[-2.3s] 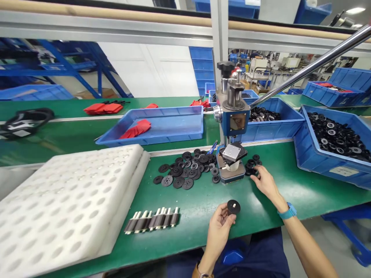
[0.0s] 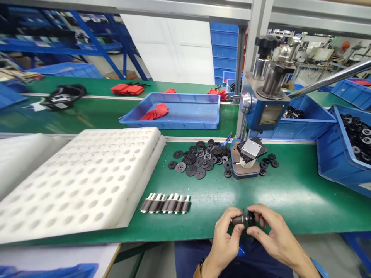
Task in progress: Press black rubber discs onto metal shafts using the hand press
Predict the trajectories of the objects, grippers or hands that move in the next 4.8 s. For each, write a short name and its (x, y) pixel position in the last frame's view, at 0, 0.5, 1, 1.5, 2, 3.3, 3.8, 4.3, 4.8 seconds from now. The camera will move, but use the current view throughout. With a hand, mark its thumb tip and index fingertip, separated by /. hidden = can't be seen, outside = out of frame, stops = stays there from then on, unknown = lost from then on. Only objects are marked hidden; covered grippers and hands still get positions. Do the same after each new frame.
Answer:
metal shaft with dark sleeve: (238, 220) (237, 239) (234, 234) (247, 238) (251, 249) (245, 139) (249, 139) stops
large black rubber disc: (244, 219) (243, 234) (240, 231) (254, 236) hidden (251, 139) (253, 140) stops
small black rubber ring: (251, 219) (250, 234) (247, 232) (260, 237) hidden hidden hidden hidden hidden
hand press lever with red knob: (333, 79) (333, 79) (333, 79) (333, 79) (333, 79) outside (363, 135) (348, 142) (337, 148)
left hand: (242, 224)/(243, 219) (238, 249)/(241, 233) (234, 238)/(238, 230) (251, 245)/(253, 236) (253, 253)/(257, 238) (255, 141)/(253, 141) (257, 140)/(256, 145) (258, 139)/(258, 142) (259, 139)/(259, 141)
right hand: (249, 227)/(246, 213) (249, 251)/(247, 231) (243, 247)/(241, 228) (268, 227)/(242, 208) (255, 242)/(233, 230) unknown

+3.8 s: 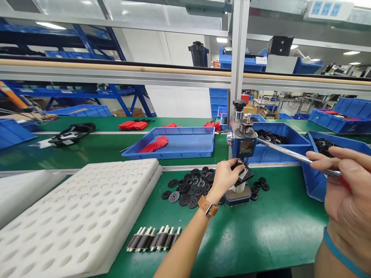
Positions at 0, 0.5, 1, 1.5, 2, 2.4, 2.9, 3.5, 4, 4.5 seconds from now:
metal shaft with dark sleeve: (237, 164) (237, 163) (237, 163) (237, 166) (238, 164) (238, 163) (238, 164) (239, 165) (222, 191) (224, 238)
large black rubber disc: (240, 165) (241, 165) (241, 166) (240, 169) (241, 167) (240, 167) (240, 167) (241, 168) (226, 193) (223, 235)
small black rubber ring: hidden hidden hidden hidden hidden hidden hidden hidden (228, 193) (226, 237)
hand press lever with red knob: (301, 158) (298, 163) (295, 167) (285, 173) (280, 171) (279, 170) (272, 171) (277, 175) (308, 144) (298, 115)
left hand: (243, 165)/(243, 169) (243, 164)/(244, 166) (244, 164)/(245, 165) (243, 165)/(245, 166) (243, 166)/(245, 165) (243, 166)/(245, 165) (243, 167)/(245, 164) (243, 167)/(245, 165) (222, 182)/(226, 184) unknown

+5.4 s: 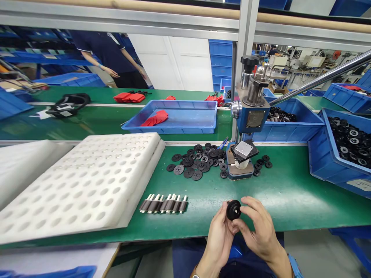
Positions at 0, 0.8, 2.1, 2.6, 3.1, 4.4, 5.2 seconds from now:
metal shaft with dark sleeve: (234, 212) (283, 136) hidden hidden hidden hidden hidden
large black rubber disc: (233, 210) (284, 142) hidden hidden hidden hidden hidden
small black rubber ring: (235, 211) (284, 144) hidden hidden hidden hidden hidden
metal shaft with dark sleeve: hidden hidden (168, 206) (168, 204) (164, 210) (217, 211) (227, 207)
large black rubber disc: hidden hidden (166, 169) (166, 169) (195, 176) (215, 209) (227, 207)
small black rubber ring: hidden hidden hidden hidden hidden (253, 173) (257, 185)
left hand: (230, 202)/(232, 207) (227, 201)/(223, 200) (173, 203)/(172, 198) (170, 206)/(174, 201) (171, 207)/(171, 201) (220, 213)/(225, 208) (230, 211)/(233, 208)
right hand: (240, 219)/(239, 209) (289, 132)/(278, 138) (230, 208)/(227, 206) (170, 177)/(169, 167) (195, 176)/(190, 174) (225, 223)/(216, 210) (256, 184)/(255, 180)

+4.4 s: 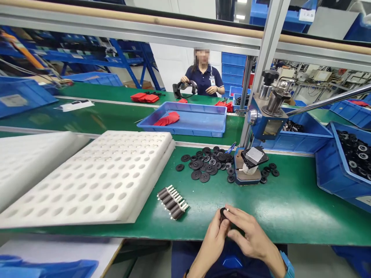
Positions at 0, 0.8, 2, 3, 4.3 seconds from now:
metal shaft with dark sleeve: (225, 215) (234, 212) (232, 221) hidden (240, 233)
large black rubber disc: (225, 212) (236, 211) (237, 216) (239, 221) (244, 229)
small black rubber ring: (263, 180) (266, 192) (249, 217) (248, 221) (254, 229)
left hand: (228, 218)/(231, 213) (237, 216)/(240, 214) (236, 222)/(243, 211) (240, 222)/(245, 219) (237, 233)/(242, 230)
right hand: (233, 228)/(225, 213) (264, 191)/(262, 187) (243, 224)/(241, 209) (240, 231)/(238, 214) (250, 239)/(246, 229)

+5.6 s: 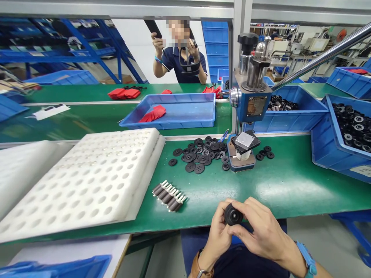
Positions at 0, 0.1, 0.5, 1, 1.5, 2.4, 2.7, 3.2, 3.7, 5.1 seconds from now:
hand press lever with red knob: (323, 58) (323, 58) (323, 58) (323, 58) (323, 58) (329, 97) (315, 119) (294, 139) hidden (285, 137)
metal shaft with dark sleeve: (234, 216) (234, 216) (236, 216) (238, 214) (229, 146) (241, 131) stops
large black rubber disc: (231, 215) (232, 215) (234, 214) (235, 213) (237, 147) (244, 136) stops
small black rubber ring: (234, 216) (235, 216) (236, 215) (239, 213) (239, 148) hidden hidden hidden hidden hidden
left hand: (236, 221)/(237, 211) (235, 224)/(237, 211) (235, 223)/(238, 211) (238, 215)/(238, 209) (236, 148)/(232, 146) (249, 131)/(246, 137) (248, 131)/(247, 136) (248, 132)/(248, 132) stops
right hand: (233, 225)/(229, 207) (233, 224)/(231, 208) (235, 225)/(232, 208) (238, 222)/(236, 205) (272, 176)/(270, 163) unknown

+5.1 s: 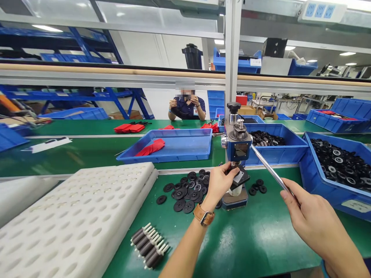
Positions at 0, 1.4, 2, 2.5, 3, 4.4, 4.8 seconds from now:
hand press lever with red knob: (272, 172) (266, 177) (295, 165) (296, 115) stops
metal shaft with dark sleeve: (233, 167) (231, 169) (225, 192) (223, 251) (227, 257) hidden hidden
large black rubber disc: (236, 171) (233, 174) (232, 195) (223, 250) (227, 255) hidden hidden
small black rubber ring: hidden hidden (234, 197) (223, 250) (229, 256) hidden hidden
left hand: (238, 169)/(239, 169) (237, 171)/(237, 169) (231, 191)/(230, 187) (222, 243)/(221, 253) (223, 247)/(225, 246) (221, 250)/(225, 252) (195, 243)/(201, 247)
right hand: (283, 194)/(278, 186) (278, 196)/(275, 186) (323, 204)/(360, 180) (247, 254)/(242, 232) (235, 269)/(229, 262) (292, 135)/(287, 137) (224, 220)/(220, 215)

